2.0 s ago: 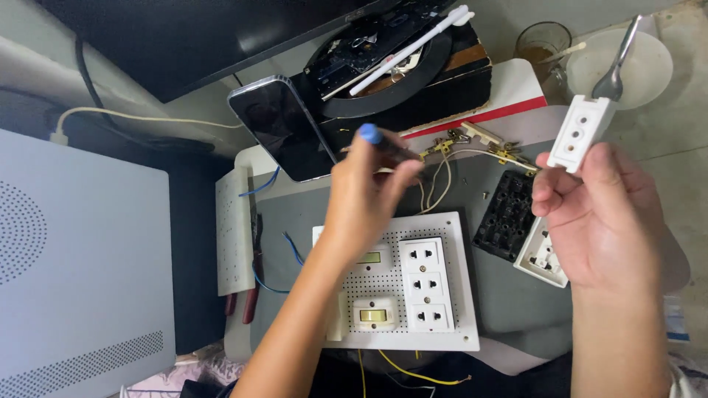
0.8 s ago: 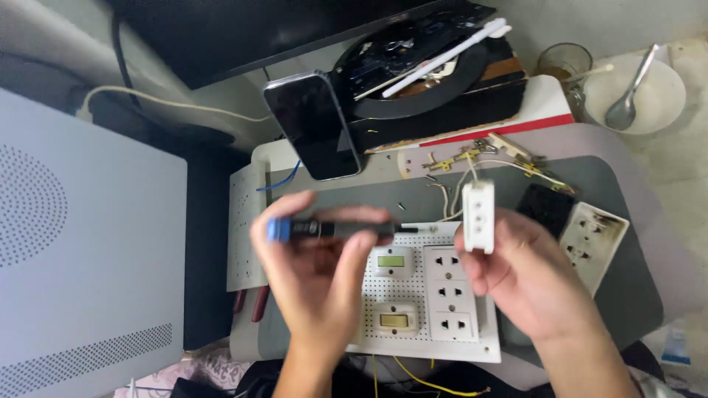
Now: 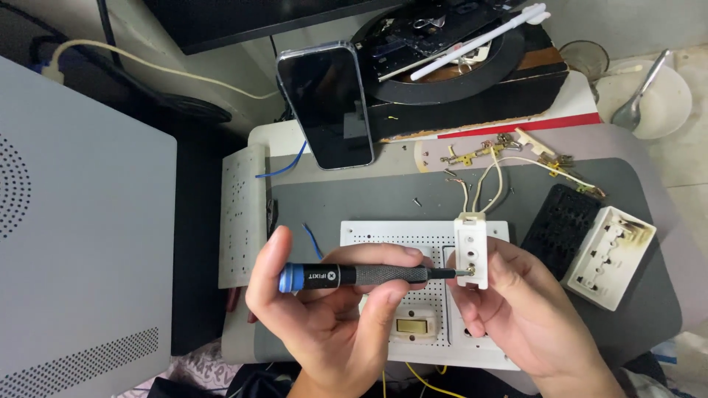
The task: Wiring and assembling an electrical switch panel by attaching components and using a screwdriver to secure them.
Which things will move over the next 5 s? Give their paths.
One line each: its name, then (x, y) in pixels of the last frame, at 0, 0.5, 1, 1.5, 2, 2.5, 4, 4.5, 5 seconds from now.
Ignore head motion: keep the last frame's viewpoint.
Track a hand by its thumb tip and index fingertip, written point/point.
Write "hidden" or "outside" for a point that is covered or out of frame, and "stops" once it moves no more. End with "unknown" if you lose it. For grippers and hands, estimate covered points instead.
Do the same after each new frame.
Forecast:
black screwdriver with blue cap: (371, 275) (381, 281) (412, 284) (416, 271) (417, 278) (425, 274) (416, 277) (411, 277) (388, 287)
small white fuse holder block: (471, 250) (472, 251) (496, 235) (508, 227) (505, 228) (495, 228) (490, 231) (473, 235) (451, 251)
small terminal screw: (468, 272) (474, 268) (489, 251) (494, 244) (490, 245) (481, 245) (473, 250) hidden hidden
left hand: (397, 282)/(295, 236) (411, 296)/(314, 253) (417, 313)/(394, 295) (406, 286)/(405, 270) (421, 298)/(415, 268) (417, 291)/(415, 275) (422, 293)/(420, 266) (413, 289)/(419, 268) (402, 293)/(407, 270)
right hand: (492, 255)/(450, 265) (493, 256)/(454, 262) (509, 252)/(498, 258) (517, 245)/(509, 252) (517, 243)/(511, 254) (506, 245)/(501, 251) (497, 245)/(500, 259) (482, 253)/(483, 256) (466, 269)/(474, 274)

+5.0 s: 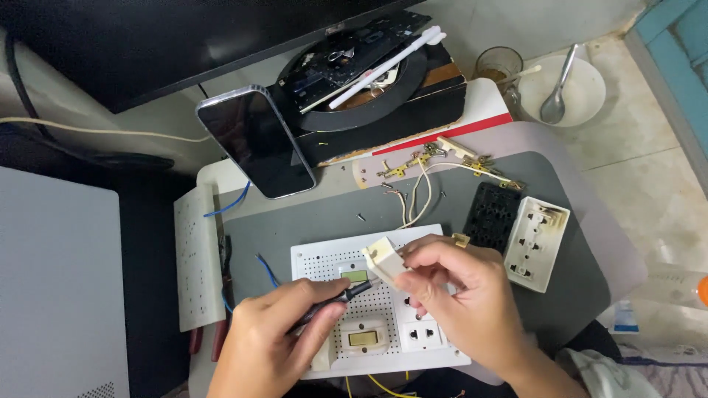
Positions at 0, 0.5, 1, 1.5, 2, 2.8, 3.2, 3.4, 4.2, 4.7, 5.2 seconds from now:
black screwdriver with blue cap: (326, 305) (310, 259) (291, 243) (279, 242) (109, 268) (268, 243) (274, 235) (317, 229) (324, 185) (415, 153) (423, 148)
small white fuse holder block: (385, 261) (538, 171) (458, 232) (434, 249) (476, 221) (519, 192) (512, 197) (482, 197) (521, 171) stops
white perforated switch panel: (378, 301) (378, 301) (378, 301) (373, 298) (278, 299) (367, 304) stops
left hand: (340, 309)/(344, 286) (318, 274)/(302, 271) (298, 251)/(290, 273) (300, 250)/(288, 265) (160, 267)/(146, 284) (285, 253)/(275, 270) (272, 250)/(270, 262) (322, 237)/(325, 225) (343, 194)/(322, 202) (381, 162)/(392, 166) (378, 166)/(398, 165)
right hand: (400, 277)/(409, 280) (538, 195)/(558, 181) (466, 240)/(458, 209) (442, 262)/(428, 228) (492, 231)/(482, 183) (542, 196)/(511, 149) (524, 192)/(504, 168) (486, 204)/(487, 174) (510, 177)/(527, 142) (503, 181)/(518, 148) (506, 181)/(522, 147)

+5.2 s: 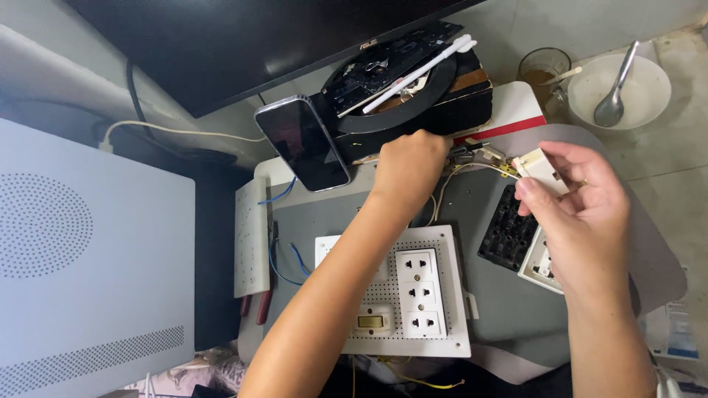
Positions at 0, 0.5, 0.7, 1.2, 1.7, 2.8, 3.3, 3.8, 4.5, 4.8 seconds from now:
black screwdriver with blue cap: (456, 149) (456, 148) (446, 153) (362, 191) (362, 179) (465, 148) (413, 136) (501, 155) (524, 146) (416, 174)
small white fuse holder block: (540, 174) (538, 174) (530, 185) (500, 188) (539, 182) (553, 178) (580, 170) (621, 169) (612, 170) (525, 199)
left hand: (411, 166)/(430, 165) (439, 165)/(438, 159) (448, 163)/(435, 157) (360, 201)/(351, 200) (373, 183)/(369, 180) (432, 153)/(451, 151) (411, 148)/(413, 143) (477, 165)/(487, 156) (506, 151)/(495, 150) (440, 183)/(436, 173)
right hand: (524, 181)/(542, 148) (520, 184)/(539, 151) (548, 181)/(514, 160) (509, 197)/(495, 161) (512, 187)/(522, 161) (532, 175)/(540, 158) (560, 165)/(583, 147) (606, 164)/(629, 144) (590, 164)/(628, 146) (497, 207)/(519, 187)

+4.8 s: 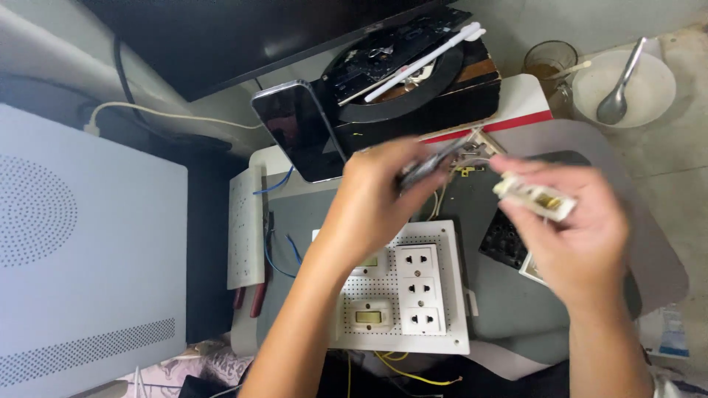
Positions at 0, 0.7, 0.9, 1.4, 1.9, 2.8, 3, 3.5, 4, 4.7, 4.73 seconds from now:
black screwdriver with blue cap: (423, 169) (344, 259) (356, 264) (361, 265) (364, 268) (373, 262) (372, 260) (364, 253) (356, 254) (366, 258) (365, 259)
small white fuse holder block: (534, 198) (429, 251) (427, 258) (421, 267) (424, 264) (395, 262) (392, 277) (400, 269) (411, 268) (391, 272) (392, 272)
small brass contact clip: hidden (367, 260) (379, 267) (390, 267) hidden hidden hidden (395, 260) (394, 263) hidden hidden
left hand: (448, 179)/(444, 168) (365, 260)/(375, 249) (376, 273)/(377, 253) (380, 268)/(379, 254) (385, 270)/(385, 257) (395, 268)/(375, 265) (391, 264)/(379, 266) (387, 259)/(372, 271) (381, 256)/(364, 272) (390, 273)/(391, 259) (391, 278)/(392, 258)
right hand: (504, 205)/(529, 186) (409, 258)/(414, 237) (413, 262)/(414, 240) (405, 264)/(402, 251) (407, 266)/(414, 250) (396, 286)/(392, 270) (394, 292)/(387, 273) (405, 258)/(391, 256) (410, 264)/(403, 260) (396, 300)/(387, 275) (397, 301)/(386, 274)

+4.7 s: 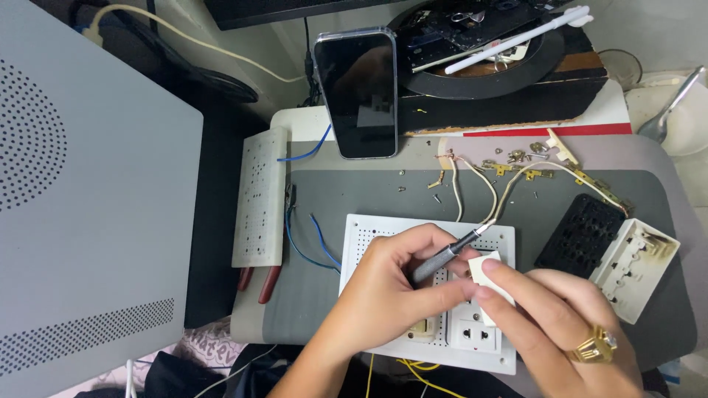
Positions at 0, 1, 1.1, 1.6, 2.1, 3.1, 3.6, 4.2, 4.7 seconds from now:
black screwdriver with blue cap: (438, 260) (423, 252) (427, 265) (457, 286) (455, 290) (446, 273) (452, 285) (447, 291) (447, 291)
small white fuse holder block: (491, 285) (504, 271) (500, 278) (515, 268) (503, 280) (487, 279) (507, 283) (494, 289) (487, 287)
small brass contact clip: hidden (459, 268) (462, 278) hidden hidden (478, 277) hidden hidden hidden
left hand: (475, 288)/(472, 264) (450, 260)/(457, 255) (459, 265)/(463, 267) (482, 308)/(483, 273) (481, 302)/(483, 272) (473, 290)/(469, 260) (478, 297)/(477, 273) (481, 311)/(479, 282) (475, 322)/(470, 273)
right hand: (503, 324)/(479, 286) (487, 282)/(499, 262) (484, 280)/(488, 266) (493, 280)/(495, 272) (481, 287)/(494, 264) (490, 283)/(490, 279) (502, 293)/(501, 291) (509, 318)/(496, 303) (505, 298)/(507, 290)

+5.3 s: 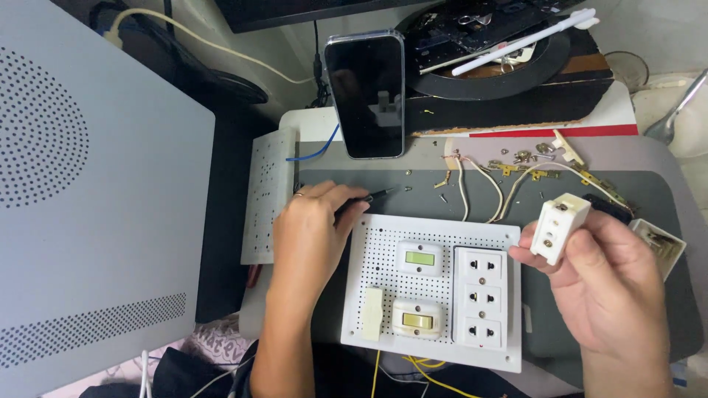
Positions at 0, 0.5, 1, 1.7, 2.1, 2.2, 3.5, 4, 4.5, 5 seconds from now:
black screwdriver with blue cap: (356, 202) (361, 201) (367, 192) (401, 212) (437, 239) (448, 244) (452, 253) (452, 254) (449, 262) (448, 266)
small white fuse holder block: (559, 228) (554, 227) (552, 226) (534, 224) (516, 246) (513, 248) (543, 236) (530, 241) (521, 247) (512, 252)
small terminal screw: (406, 189) (406, 189) (411, 170) (465, 196) (527, 226) (536, 232) (528, 250) (518, 249) (511, 256) hidden
left hand: (361, 205)/(363, 197) (366, 204)/(368, 195) (369, 198)/(377, 181) (401, 218)/(411, 204) (438, 248)/(449, 231) (442, 253)/(455, 235) (436, 258)/(453, 250) (430, 255)/(452, 248) (434, 265)/(450, 250) (435, 271)/(439, 255)
right hand: (575, 237)/(555, 219) (572, 237)/(556, 216) (569, 236)/(552, 216) (550, 230)/(532, 209) (534, 246)/(501, 234) (532, 247)/(498, 242) (562, 245)/(542, 222) (541, 249)/(527, 244) (530, 250)/(525, 257) (521, 261)/(512, 263)

